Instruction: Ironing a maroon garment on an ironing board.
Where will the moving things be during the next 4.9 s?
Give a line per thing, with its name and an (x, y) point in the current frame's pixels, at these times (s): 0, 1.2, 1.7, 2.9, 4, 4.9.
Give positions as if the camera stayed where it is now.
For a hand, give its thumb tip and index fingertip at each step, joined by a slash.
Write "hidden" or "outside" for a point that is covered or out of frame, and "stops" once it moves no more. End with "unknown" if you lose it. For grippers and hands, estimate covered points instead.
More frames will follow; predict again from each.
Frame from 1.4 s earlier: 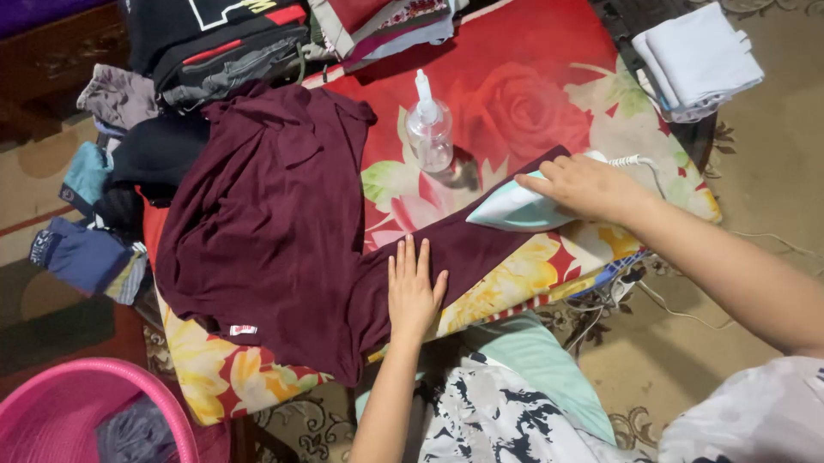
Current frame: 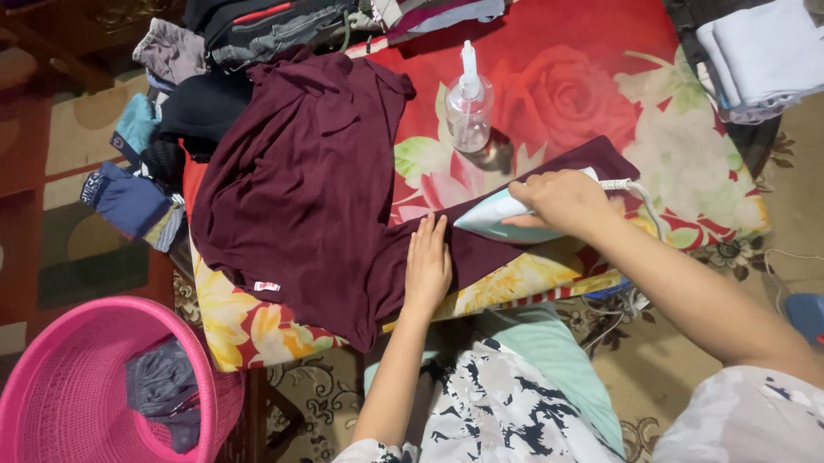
white and turquoise iron: (521, 212) (624, 186) (618, 150) (597, 171) (519, 245) (435, 246)
maroon long-sleeved shirt: (315, 199) (315, 199) (315, 199) (315, 199) (315, 199) (344, 200)
left hand: (444, 246)/(441, 216) (541, 227)/(522, 184) (541, 225)/(522, 182) (538, 226)/(520, 183) (456, 296)/(431, 259) (345, 313)/(340, 324)
right hand: (505, 222)/(529, 197) (621, 160)/(662, 160) (613, 122)/(652, 118) (595, 147)/(618, 124) (535, 247)/(521, 221) (441, 239)/(436, 221)

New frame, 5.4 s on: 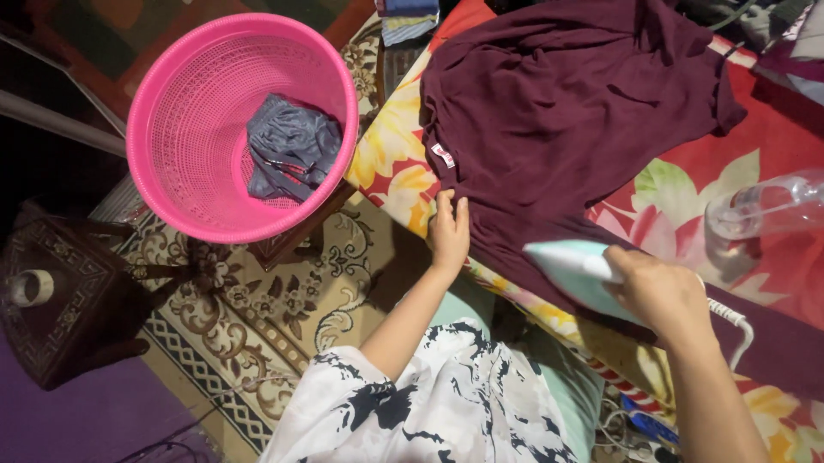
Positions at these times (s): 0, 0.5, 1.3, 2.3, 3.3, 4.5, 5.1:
white and turquoise iron: (590, 275) (537, 259) (535, 256) (622, 278) (634, 255) (665, 273) (658, 264)
maroon long-sleeved shirt: (560, 141) (560, 128) (573, 131) stops
left hand: (462, 199)/(453, 194) (468, 204)/(456, 202) (464, 202)/(462, 198) (521, 254)/(526, 251) (534, 290)/(544, 273) (524, 291)/(535, 275) (519, 288)/(532, 271)
right hand: (613, 285)/(621, 264) (549, 263)/(551, 252) (541, 260)/(552, 245) (642, 289)/(652, 265) (657, 260)/(671, 242) (680, 281)/(697, 270) (679, 262)/(685, 252)

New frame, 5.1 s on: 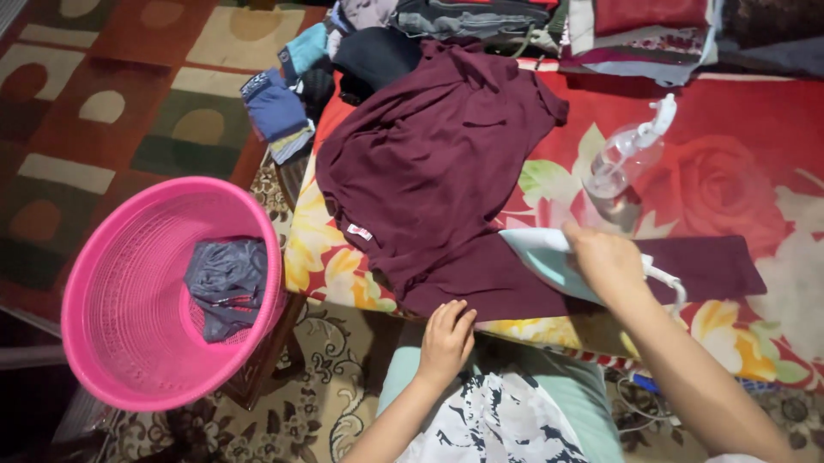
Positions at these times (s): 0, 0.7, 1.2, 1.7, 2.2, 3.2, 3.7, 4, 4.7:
white and turquoise iron: (560, 261) (537, 274) (528, 280) (623, 280) (744, 282) (759, 229) (753, 193) stops
maroon long-sleeved shirt: (438, 186) (438, 186) (438, 186) (438, 186) (438, 186) (438, 186) (438, 186) (438, 186) (480, 209)
clear spray bottle: (628, 154) (628, 154) (628, 154) (628, 154) (628, 154) (628, 154) (628, 154) (628, 154) (663, 107)
left hand: (470, 330)/(472, 311) (469, 334)/(470, 315) (467, 286)/(463, 267) (541, 286)/(541, 257) (549, 301)/(532, 257) (542, 305)/(531, 265) (391, 303)/(354, 286) (464, 287)/(427, 255) (538, 404)/(549, 359)
right hand: (579, 251)/(578, 242) (550, 271)/(547, 255) (537, 278)/(535, 271) (627, 285)/(625, 280) (743, 298)/(752, 292) (783, 225)/(785, 226) (707, 239)/(722, 227) (625, 221)/(654, 205) (633, 133)/(712, 105)

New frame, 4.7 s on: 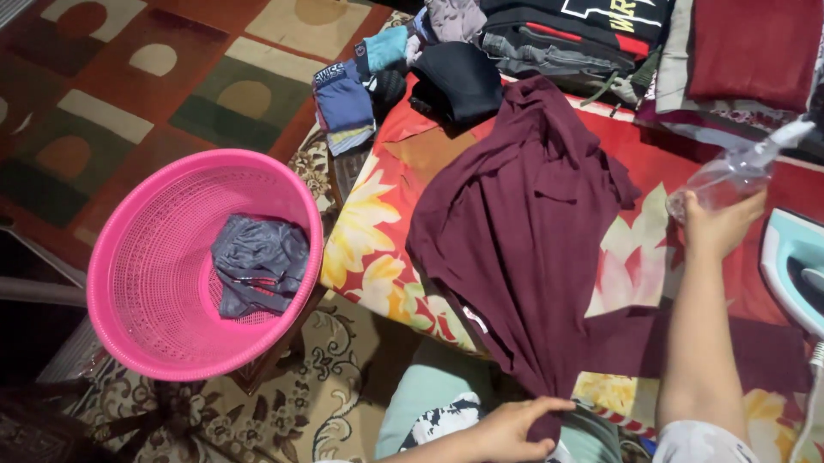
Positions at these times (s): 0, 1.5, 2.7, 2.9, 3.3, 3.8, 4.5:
maroon long-sleeved shirt: (534, 238) (389, 301) (405, 274) (398, 265) (390, 260) stops
clear spray bottle: (731, 176) (735, 199) stops
left hand: (550, 447)/(569, 404) (111, 105)/(106, 77) (397, 183)/(404, 163) (426, 174)/(422, 158) (494, 259)/(481, 242) (470, 259)/(482, 244) (467, 256)/(477, 245)
right hand: (690, 195)/(779, 185) (754, 304)/(772, 271) (794, 360)/(808, 358) (753, 343)/(764, 346) (705, 344)/(719, 361) (743, 297)/(748, 299) (725, 291)/(734, 290)

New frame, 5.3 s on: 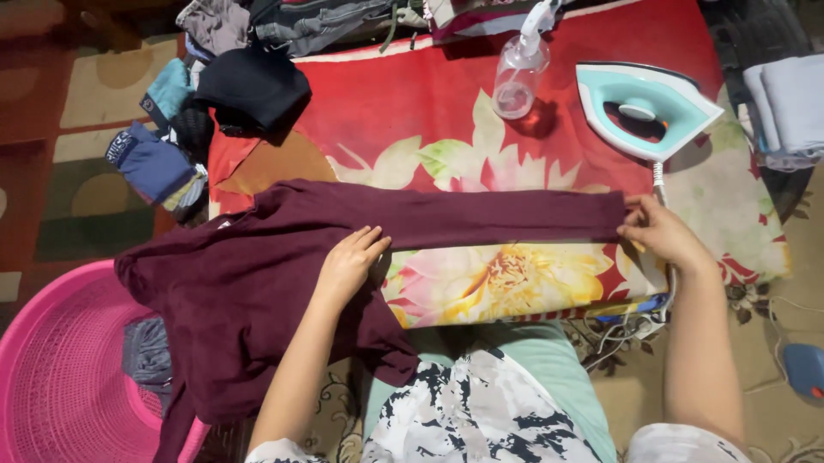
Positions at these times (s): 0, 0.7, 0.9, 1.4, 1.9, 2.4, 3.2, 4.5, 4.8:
clear spray bottle: (521, 71) (521, 71) (521, 71) (521, 71) (521, 71) (521, 71) (513, 73) (459, 238) (487, 250)
left hand: (369, 256)/(387, 238) (395, 198)/(390, 192) (389, 184)/(382, 180) (404, 186)/(393, 181) (347, 178)/(337, 172) (377, 246)/(381, 237) (395, 281)/(382, 251) (405, 312)/(391, 289) (411, 314)/(398, 288)
right hand: (619, 228)/(620, 205) (608, 209)/(619, 202) (618, 204)/(626, 199) (622, 193)/(636, 186) (625, 198)/(641, 199) (629, 198)/(644, 194) (524, 46)/outside (427, 193)/(425, 188) (457, 201)/(452, 196)

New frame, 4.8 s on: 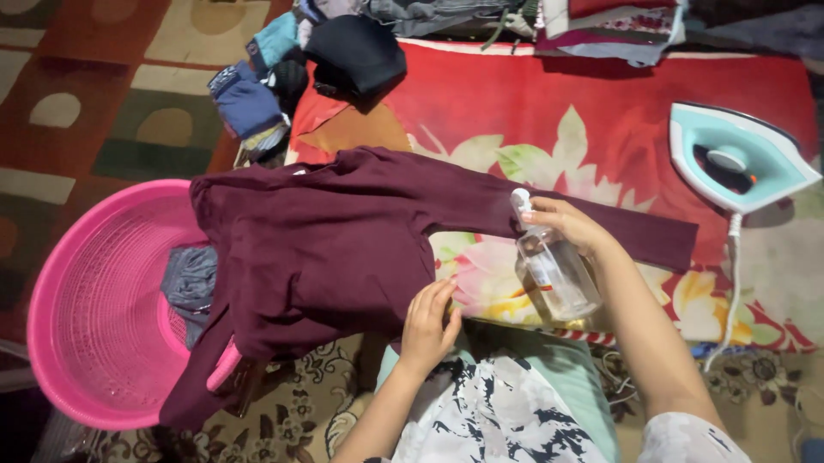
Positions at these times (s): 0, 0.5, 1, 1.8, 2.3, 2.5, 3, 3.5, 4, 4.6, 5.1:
white and turquoise iron: (738, 157) (738, 157) (738, 157) (738, 157) (746, 151) (766, 149) (653, 237) (578, 238) (505, 210) (434, 200) (385, 184)
maroon long-sleeved shirt: (332, 251) (332, 251) (332, 251) (332, 251) (332, 251) (332, 251) (330, 261) (324, 261) (327, 261) (340, 265) (342, 265)
clear spray bottle: (554, 266) (655, 313) (618, 318) (635, 132) stops
left hand: (458, 311)/(453, 282) (497, 289)/(495, 258) (504, 285)/(504, 260) (505, 290)/(503, 269) (522, 211)/(527, 198) (504, 186)/(502, 179) (499, 215)/(494, 203) (474, 208)/(472, 201) (418, 191)/(415, 181) (392, 170)/(381, 167) (353, 160)/(355, 154)
right hand: (525, 214)/(516, 208) (645, 254)/(634, 245) (596, 265)/(585, 249) (684, 144)/(705, 130) (705, 187)/(707, 170) (725, 188)/(742, 168) (654, 248)/(661, 229) (587, 250)/(589, 229) (512, 225)/(519, 204) (449, 211)/(456, 194) (402, 186)/(396, 155)

